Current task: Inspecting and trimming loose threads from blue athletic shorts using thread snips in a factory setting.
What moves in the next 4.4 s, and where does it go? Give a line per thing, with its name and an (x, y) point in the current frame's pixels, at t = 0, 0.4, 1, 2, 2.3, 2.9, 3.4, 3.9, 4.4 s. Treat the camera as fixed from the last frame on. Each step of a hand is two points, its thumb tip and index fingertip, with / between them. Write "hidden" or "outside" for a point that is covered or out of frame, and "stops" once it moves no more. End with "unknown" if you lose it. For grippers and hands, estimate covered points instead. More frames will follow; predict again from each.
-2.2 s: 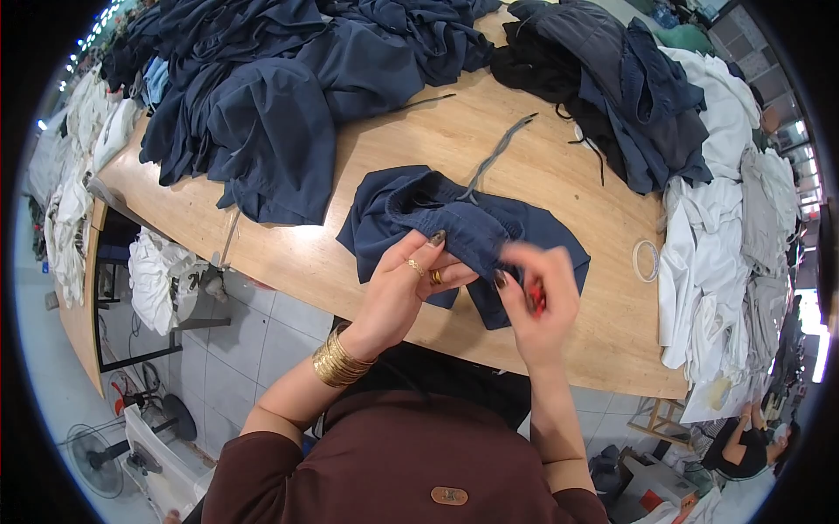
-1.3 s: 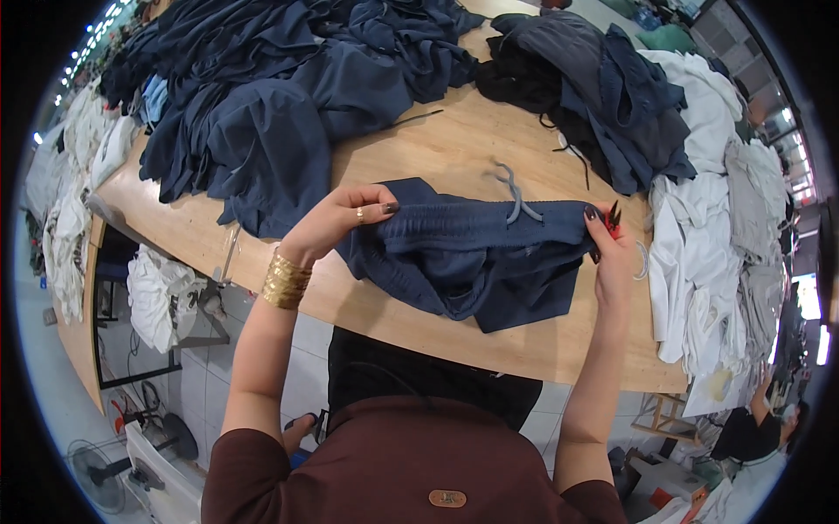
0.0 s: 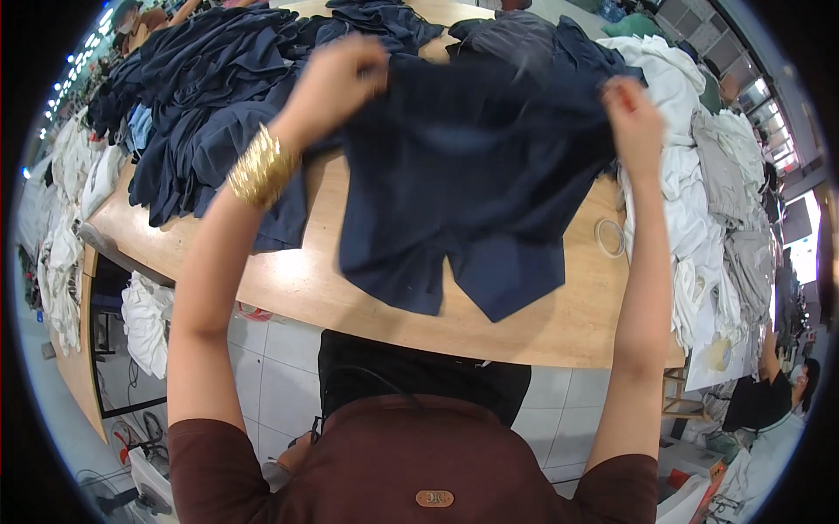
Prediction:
navy blue drawstring shorts: (469, 177) (452, 147) (437, 228) (437, 228) (437, 228) (453, 242) (458, 236) (465, 237) (437, 251)
red thread snips: (627, 100) (581, 290) (577, 215) (532, 310) (538, 290) (542, 285) (550, 280) (547, 282) (486, 242)
left hand: (382, 75)/(382, 62) (331, 218)/(345, 210) (343, 208)/(351, 199) (400, 288)/(402, 283) (434, 281)/(436, 280) (472, 261)/(474, 257) (473, 260)/(481, 264) (479, 274)/(501, 289) (426, 259)/(430, 250)
right hand: (608, 89)/(612, 85) (569, 273)/(565, 252) (561, 208)/(562, 198) (521, 308)/(519, 297) (522, 286)/(527, 273) (515, 277)/(516, 272) (518, 271)/(516, 269) (516, 269)/(509, 264) (462, 238)/(469, 247)

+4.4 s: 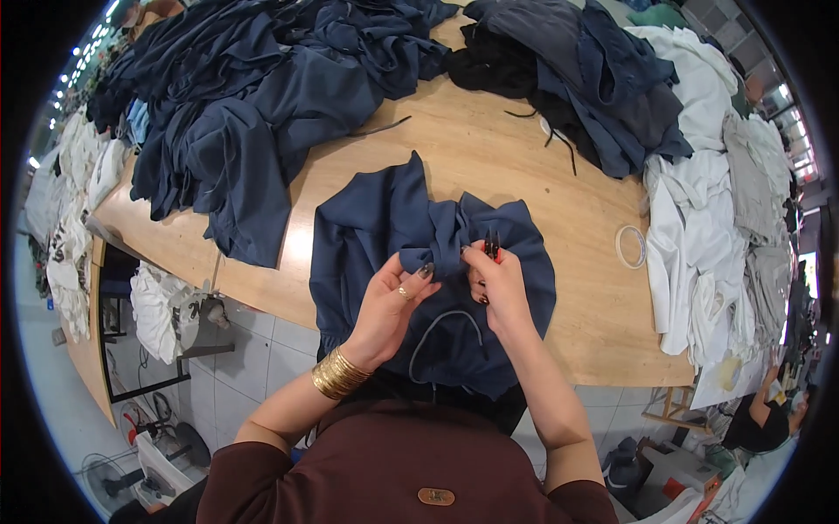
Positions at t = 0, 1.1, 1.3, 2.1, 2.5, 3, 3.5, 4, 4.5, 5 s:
navy blue drawstring shorts: (430, 272) (399, 271) (401, 270) (404, 272) (410, 272) (410, 271) (415, 270) (416, 270) (428, 276) (431, 277)
red thread snips: (493, 252) (466, 272) (467, 271) (490, 267) (566, 235) (508, 266) (472, 275) (486, 270) (587, 232) (548, 264)
left hand: (423, 270)/(429, 259) (405, 253)/(401, 229) (405, 252)/(403, 231) (408, 254)/(407, 234) (409, 257)/(408, 237) (417, 261)/(415, 237) (414, 260)/(409, 236) (415, 263)/(407, 239) (356, 274)/(351, 254) (347, 266)/(323, 232)
right hand: (466, 246)/(473, 256) (449, 271)/(468, 267) (450, 270)/(469, 266) (448, 264)/(461, 234) (539, 213)/(552, 192) (468, 252)/(483, 232) (450, 270)/(468, 259) (464, 257)/(479, 253) (579, 228)/(587, 209) (528, 256)/(530, 250)

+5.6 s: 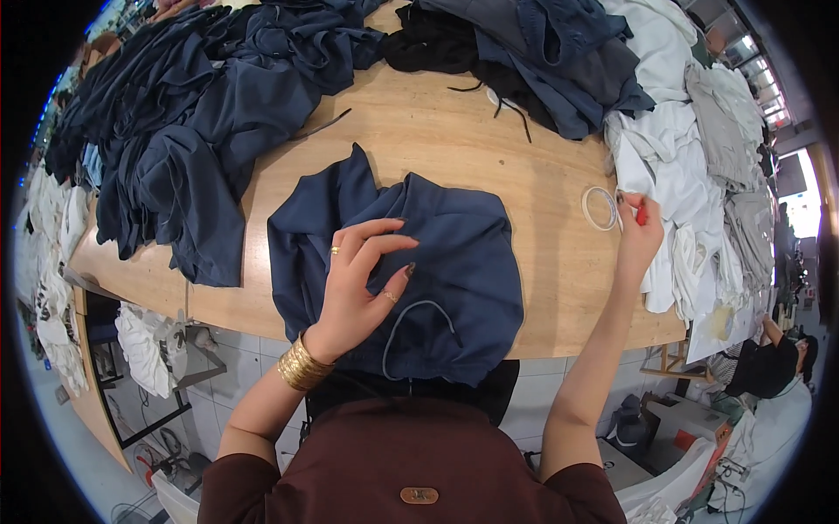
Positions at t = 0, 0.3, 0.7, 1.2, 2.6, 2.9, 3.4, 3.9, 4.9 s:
navy blue drawstring shorts: (400, 269) (395, 269) (386, 274) (384, 271) (369, 281) (378, 282) (369, 286) (374, 285) (383, 286)
red thread snips: (641, 214) (606, 250) (465, 210) (524, 242) (431, 242) (430, 212) (483, 227) (479, 197) (517, 222)
left hand: (400, 273)/(407, 246) (345, 272)/(332, 229) (331, 243)/(346, 245) (334, 255)/(345, 263) (357, 215)/(348, 220) (345, 208)/(339, 213) (305, 217)/(309, 216) (333, 245)/(334, 237) (285, 217)/(311, 206)
right hand: (625, 200)/(629, 193) (590, 240)/(594, 228) (436, 213)/(438, 199) (509, 214)/(511, 215) (388, 231)/(402, 215) (406, 225)/(406, 211) (460, 200)/(459, 204) (439, 206)/(442, 212) (501, 192)/(503, 198)

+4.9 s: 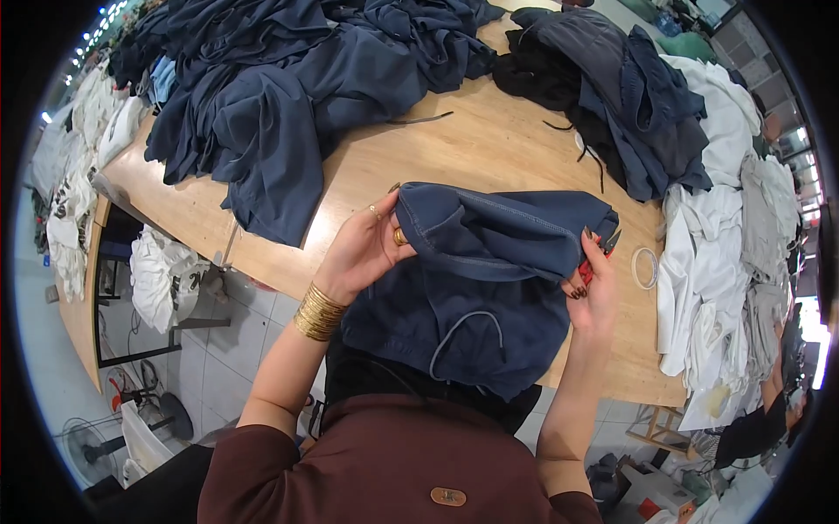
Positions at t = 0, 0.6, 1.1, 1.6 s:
navy blue drawstring shorts: (465, 286) (487, 275) (532, 300) (531, 298)
red thread snips: (594, 262) (582, 260) (543, 268) (506, 258)
left hand: (384, 192)/(416, 189) (472, 220)/(477, 189) (489, 262)/(479, 265) (452, 214)/(461, 218)
right hand: (587, 232)/(589, 238) (555, 249)/(549, 243) (525, 268)/(518, 261) (497, 259)/(512, 248)

